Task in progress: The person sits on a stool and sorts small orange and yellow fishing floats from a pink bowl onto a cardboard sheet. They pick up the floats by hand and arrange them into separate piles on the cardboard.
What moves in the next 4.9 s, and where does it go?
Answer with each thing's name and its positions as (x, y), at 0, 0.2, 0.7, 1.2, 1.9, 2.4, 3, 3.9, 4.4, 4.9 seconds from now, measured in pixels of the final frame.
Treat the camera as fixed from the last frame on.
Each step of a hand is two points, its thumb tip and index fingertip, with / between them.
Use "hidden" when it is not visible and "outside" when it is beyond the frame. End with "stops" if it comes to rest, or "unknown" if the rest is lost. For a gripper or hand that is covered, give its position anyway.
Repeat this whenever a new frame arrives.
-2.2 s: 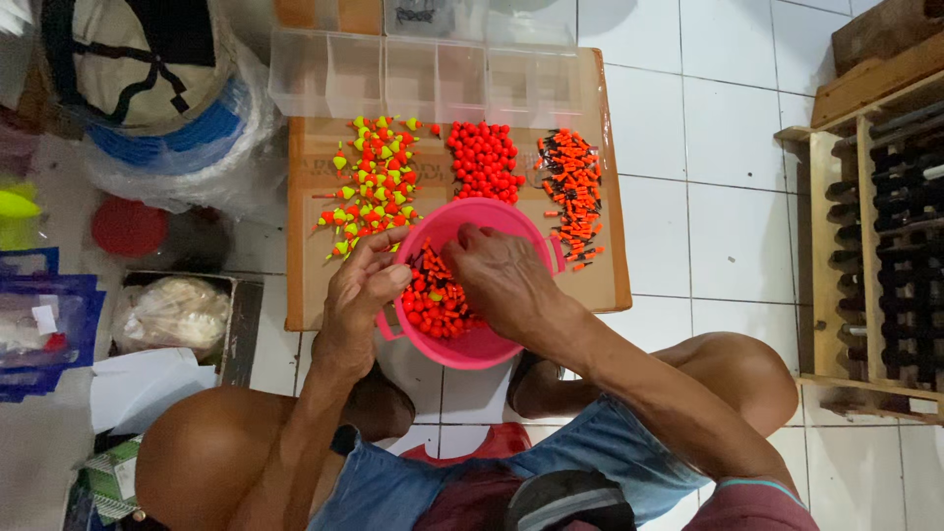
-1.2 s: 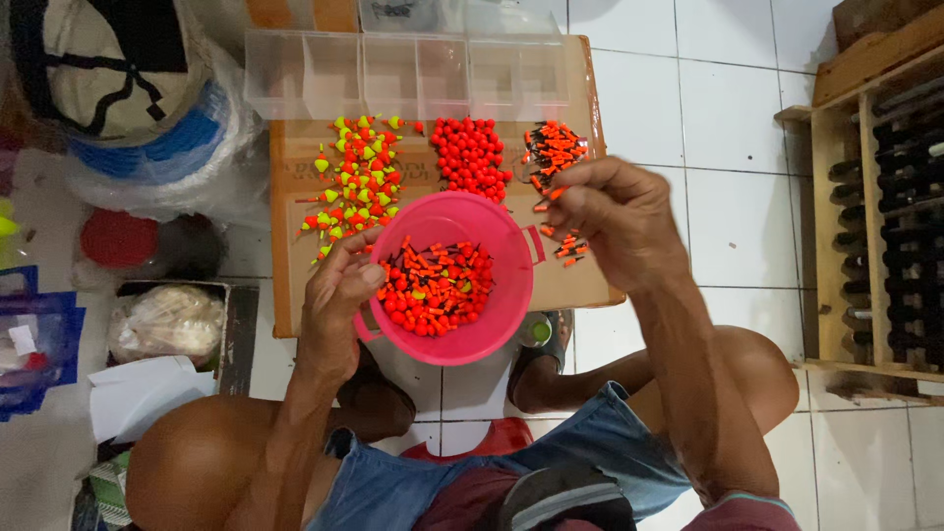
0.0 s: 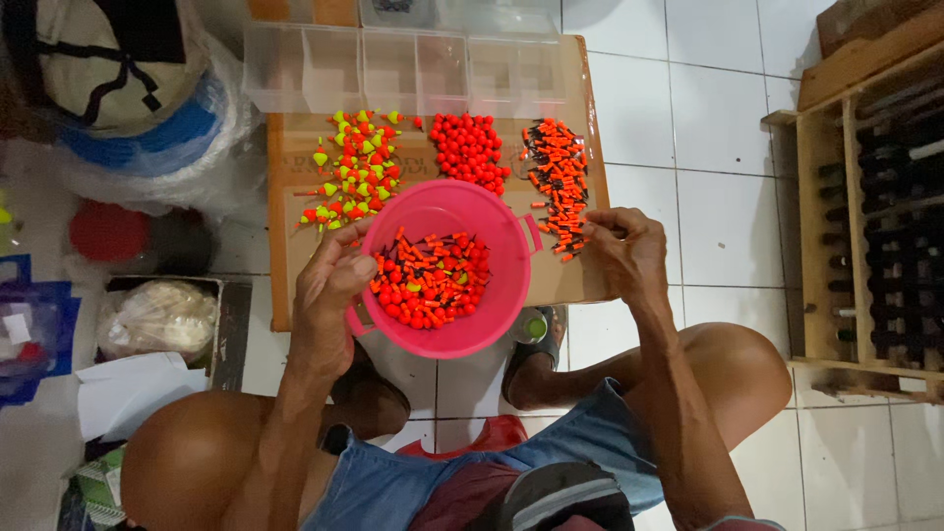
pink plastic bowl: (444, 268) (452, 268) (451, 269) (455, 273) (447, 262) (449, 262) (425, 241) (425, 244) (435, 246) (449, 263)
slim orange and black float: hidden hidden hidden hidden (453, 230) (463, 233) (528, 236) (587, 239) hidden hidden
left hand: (365, 262)/(369, 226) (367, 261)/(368, 223) (382, 261)/(380, 219) (397, 264)/(391, 217) (374, 251)/(375, 211) (379, 254)/(378, 214) (345, 248)/(345, 210) (341, 249)/(343, 212) (352, 252)/(353, 210) (378, 259)/(376, 213)
right hand: (582, 228)/(589, 219) (599, 204)/(610, 202) (443, 252)/(446, 240) (445, 267)/(447, 254) (450, 249)/(442, 253) (463, 255)/(458, 253) (581, 213)/(585, 203) (604, 238)/(596, 232) (601, 213)/(601, 204) (437, 287)/(432, 276)

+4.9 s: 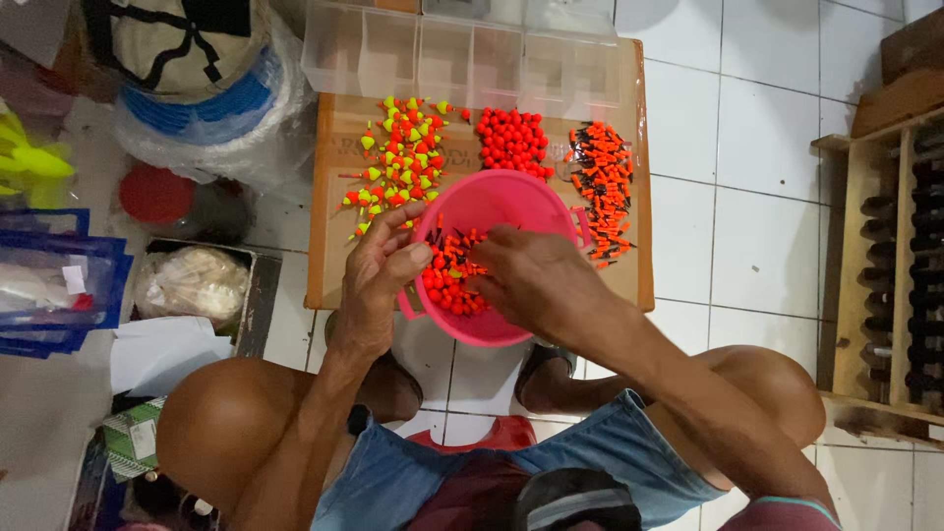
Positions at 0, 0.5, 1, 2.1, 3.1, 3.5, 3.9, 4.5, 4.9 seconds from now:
pink plastic bowl: (494, 258) (493, 259) (479, 250) (461, 230) (463, 232) (466, 233) (466, 236) (467, 233) (504, 311)
slim orange and black float: hidden hidden (493, 227) (668, 167) (635, 238) stops
left hand: (427, 247)/(425, 201) (428, 251)/(424, 203) (412, 244)/(410, 197) (377, 234)/(375, 196) (382, 235)/(379, 198) (388, 236)/(384, 198) (385, 236)/(384, 197) (385, 232)/(391, 195) (428, 251)/(451, 256)
right hand: (477, 281)/(473, 270) (471, 275)/(470, 267) (508, 227)/(491, 239) (667, 177)/(672, 176) (640, 245)/(642, 232) (638, 245)/(639, 223) (644, 244)/(641, 218) stops

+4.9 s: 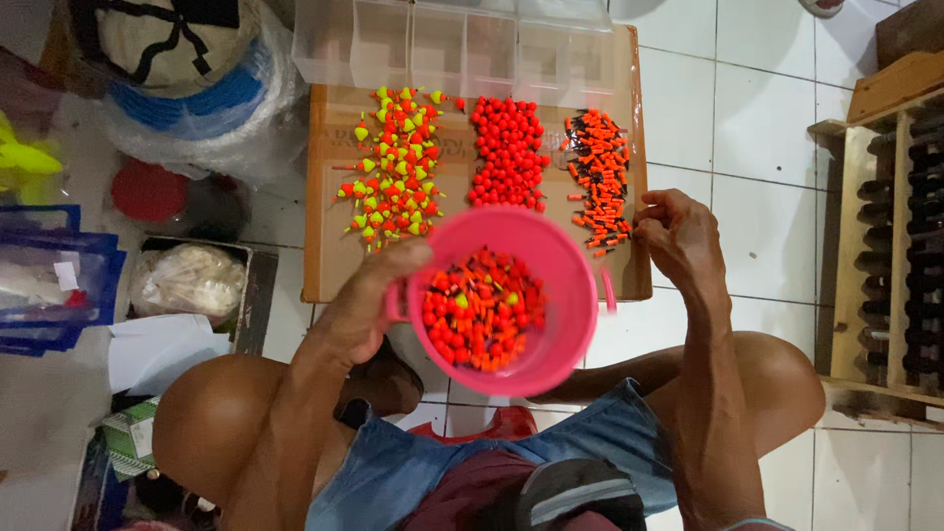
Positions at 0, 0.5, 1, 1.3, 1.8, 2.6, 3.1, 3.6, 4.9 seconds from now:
pink plastic bowl: (501, 301) (503, 315) (497, 278) (494, 264) (468, 241) (461, 261) (484, 272) (483, 272) (457, 229)
left hand: (424, 242)/(447, 247) (440, 268)/(451, 245) (398, 234)/(425, 192) (432, 256)/(429, 194) (394, 236)/(401, 170) (395, 244)/(402, 180) (427, 256)/(433, 200) (425, 257)/(431, 210) (380, 224)/(384, 166)
right hand: (642, 228)/(640, 202) (629, 201)/(628, 197) (564, 249)/(557, 237) (553, 247)/(552, 224) (621, 453)/(620, 443) (509, 306)/(507, 292) (466, 275)/(467, 249) (468, 284)/(462, 260) (631, 190)/(630, 187)

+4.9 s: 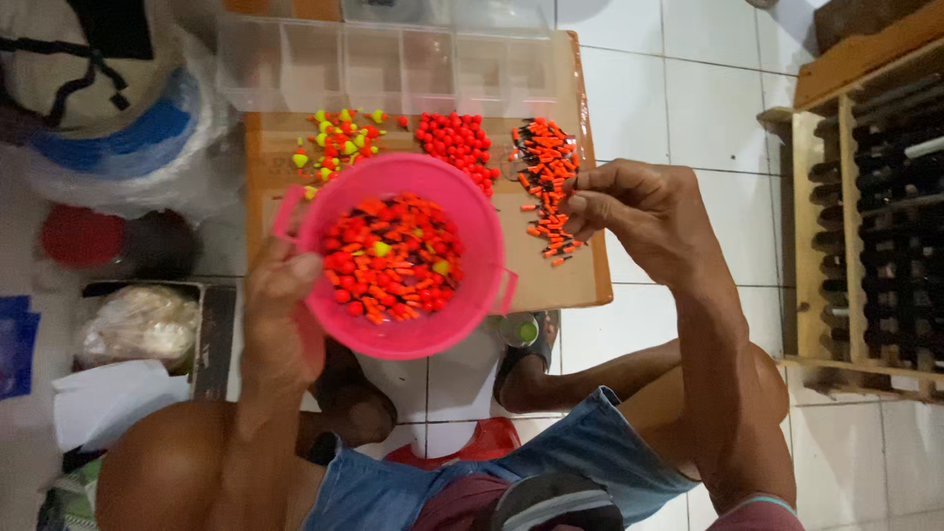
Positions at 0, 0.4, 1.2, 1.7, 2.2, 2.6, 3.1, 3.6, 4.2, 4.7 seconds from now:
pink plastic bowl: (398, 255) (399, 251) (403, 258) (445, 288) (441, 295) (439, 294) (438, 283) (430, 273) (409, 254) (410, 256)
slim orange and black float: (569, 186) (567, 275) (563, 255) hidden hidden hidden hidden hidden hidden hidden
slim orange and black float: hidden hidden hidden hidden hidden hidden (469, 241) (514, 234) (584, 273) (577, 261)
left hand: (311, 260)/(316, 195) (308, 261)/(312, 199) (317, 262)/(319, 205) (370, 281)/(380, 218) (372, 281)/(377, 219) (372, 285)/(381, 225) (365, 274)/(370, 217) (350, 272)/(354, 214) (325, 258)/(320, 204) (326, 264)/(318, 208)
right hand: (574, 201)/(573, 197) (576, 281)/(574, 280) (565, 261)/(566, 250) (479, 277)/(465, 260) (444, 275)/(435, 269) (438, 273)/(431, 273) (471, 254)/(470, 262) (518, 247)/(516, 247) (591, 281)/(598, 288) (579, 269)/(594, 274)

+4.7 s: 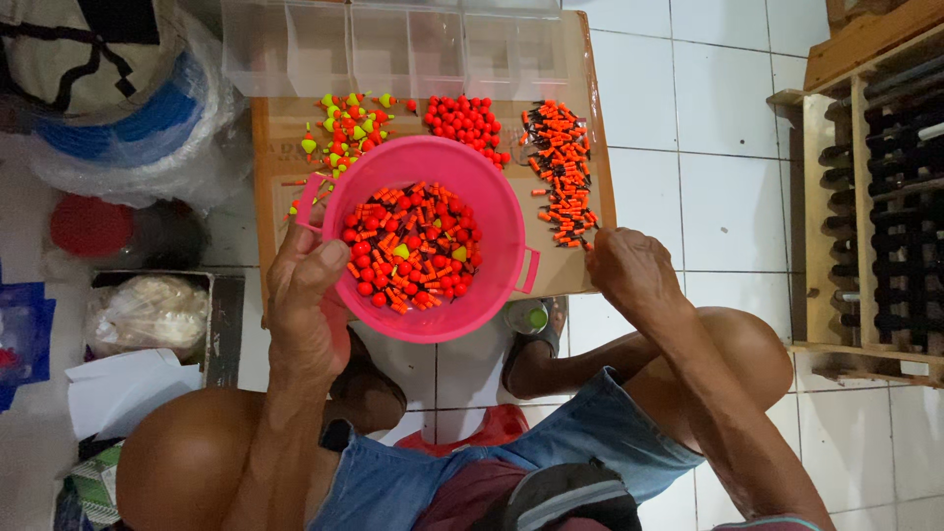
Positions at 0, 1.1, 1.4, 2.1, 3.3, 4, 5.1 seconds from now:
pink plastic bowl: (423, 239) (464, 273) (466, 282) (455, 274) (437, 251) (439, 252) (457, 266)
slim orange and black float: hidden hidden hidden (421, 280) (600, 239) (580, 248) (580, 248)
left hand: (341, 247)/(330, 191) (403, 266)/(401, 205) (408, 276)/(401, 215) (400, 268)/(398, 213) (356, 261)/(349, 198) (360, 259)/(353, 195) (390, 268)/(387, 203)
right hand: (589, 254)/(604, 259) (485, 285)/(472, 280) (465, 278)/(462, 275) (463, 269)/(454, 262) (601, 249)/(608, 241) (610, 249)/(610, 239) (443, 274)/(436, 271)

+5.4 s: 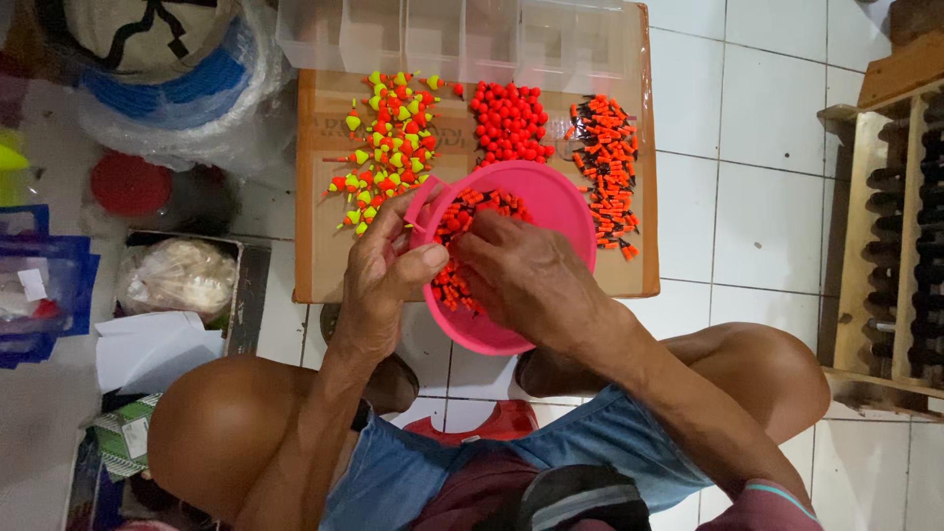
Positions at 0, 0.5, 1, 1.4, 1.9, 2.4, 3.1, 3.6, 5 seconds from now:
pink plastic bowl: (509, 258) (510, 259) (513, 262) (513, 261) (514, 260) (502, 250) (459, 204) (456, 208) (508, 253)
slim orange and black float: hidden hidden hidden hidden hidden (494, 242) (660, 220) (643, 246) hidden
left hand: (439, 247)/(437, 188) (445, 250)/(440, 189) (447, 251)/(445, 192) (447, 250)/(445, 200) (445, 254)/(441, 198) (432, 242)/(434, 183) (381, 220)/(371, 159) (374, 222)/(370, 163) (445, 250)/(438, 193)
right hand: (469, 273)/(466, 265) (458, 270)/(459, 266) (452, 265)/(447, 253) (449, 265)/(435, 231) (459, 260)/(457, 249) (507, 246)/(497, 236) (660, 229)/(659, 229) (652, 248)/(652, 251) (485, 258)/(485, 263)

